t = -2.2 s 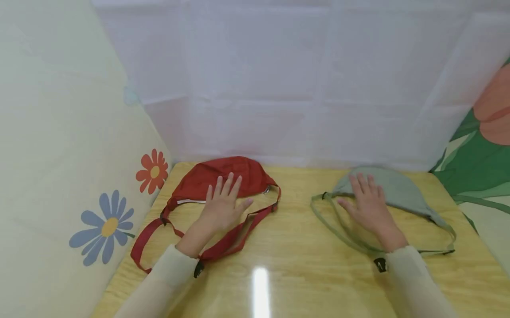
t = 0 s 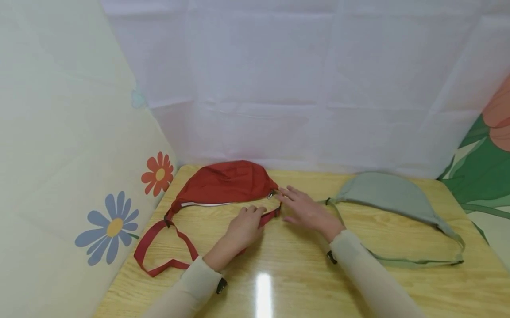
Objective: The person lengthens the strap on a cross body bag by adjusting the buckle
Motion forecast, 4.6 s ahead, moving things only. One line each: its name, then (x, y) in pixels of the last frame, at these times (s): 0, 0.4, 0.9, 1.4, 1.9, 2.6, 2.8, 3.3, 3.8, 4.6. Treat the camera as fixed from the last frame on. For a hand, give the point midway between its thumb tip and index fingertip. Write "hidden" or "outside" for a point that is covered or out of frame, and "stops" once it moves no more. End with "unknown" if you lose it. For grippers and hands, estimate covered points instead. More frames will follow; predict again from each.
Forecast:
red crossbody bag: (226, 183) (228, 183) (228, 183) (222, 185) (217, 185) stops
left hand: (248, 217) (247, 218) (241, 213) (231, 202) (228, 196) (233, 198) (233, 199) (235, 200) (236, 199) (239, 198)
right hand: (263, 206) (262, 208) (261, 208) (253, 201) (244, 200) (246, 197) stops

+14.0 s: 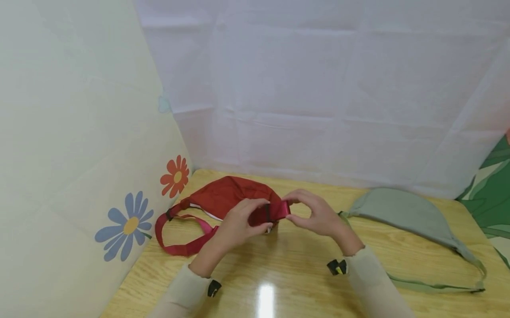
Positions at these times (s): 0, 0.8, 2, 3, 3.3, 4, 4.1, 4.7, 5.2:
left hand: (254, 213) (255, 213) (251, 212) (246, 207) (249, 206) (246, 203) (245, 202) (253, 198) (256, 199)
right hand: (267, 208) (262, 211) (261, 210) (277, 198) (266, 199) (270, 199) (272, 198) (269, 192) (268, 194)

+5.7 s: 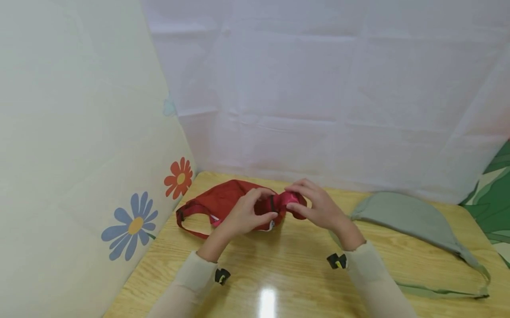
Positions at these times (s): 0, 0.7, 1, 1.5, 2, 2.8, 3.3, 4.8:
red crossbody bag: (232, 197) (231, 197) (231, 197) (231, 197) (231, 197) (226, 198) (225, 195) (237, 209)
left hand: (259, 204) (260, 203) (261, 203) (259, 204) (260, 204) (251, 199) (246, 206) (242, 251)
right hand: (270, 198) (270, 198) (268, 199) (273, 196) (273, 197) (278, 190) (282, 193) (285, 263)

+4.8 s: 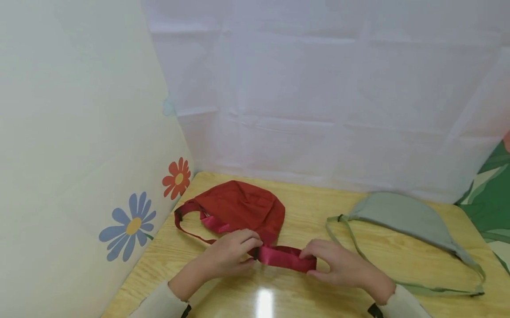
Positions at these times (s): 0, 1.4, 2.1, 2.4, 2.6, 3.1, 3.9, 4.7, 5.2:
red crossbody bag: (237, 208) (237, 207) (237, 206) (237, 206) (237, 205) (240, 202) (246, 199) (252, 196) (253, 195)
left hand: (243, 251) (236, 246) (232, 242) (231, 238) (231, 236) (230, 231) (229, 230) (225, 228) (229, 225)
right hand: (286, 263) (250, 230) (248, 234) (251, 233) (252, 230) (260, 218) (270, 209) (281, 202) (278, 208)

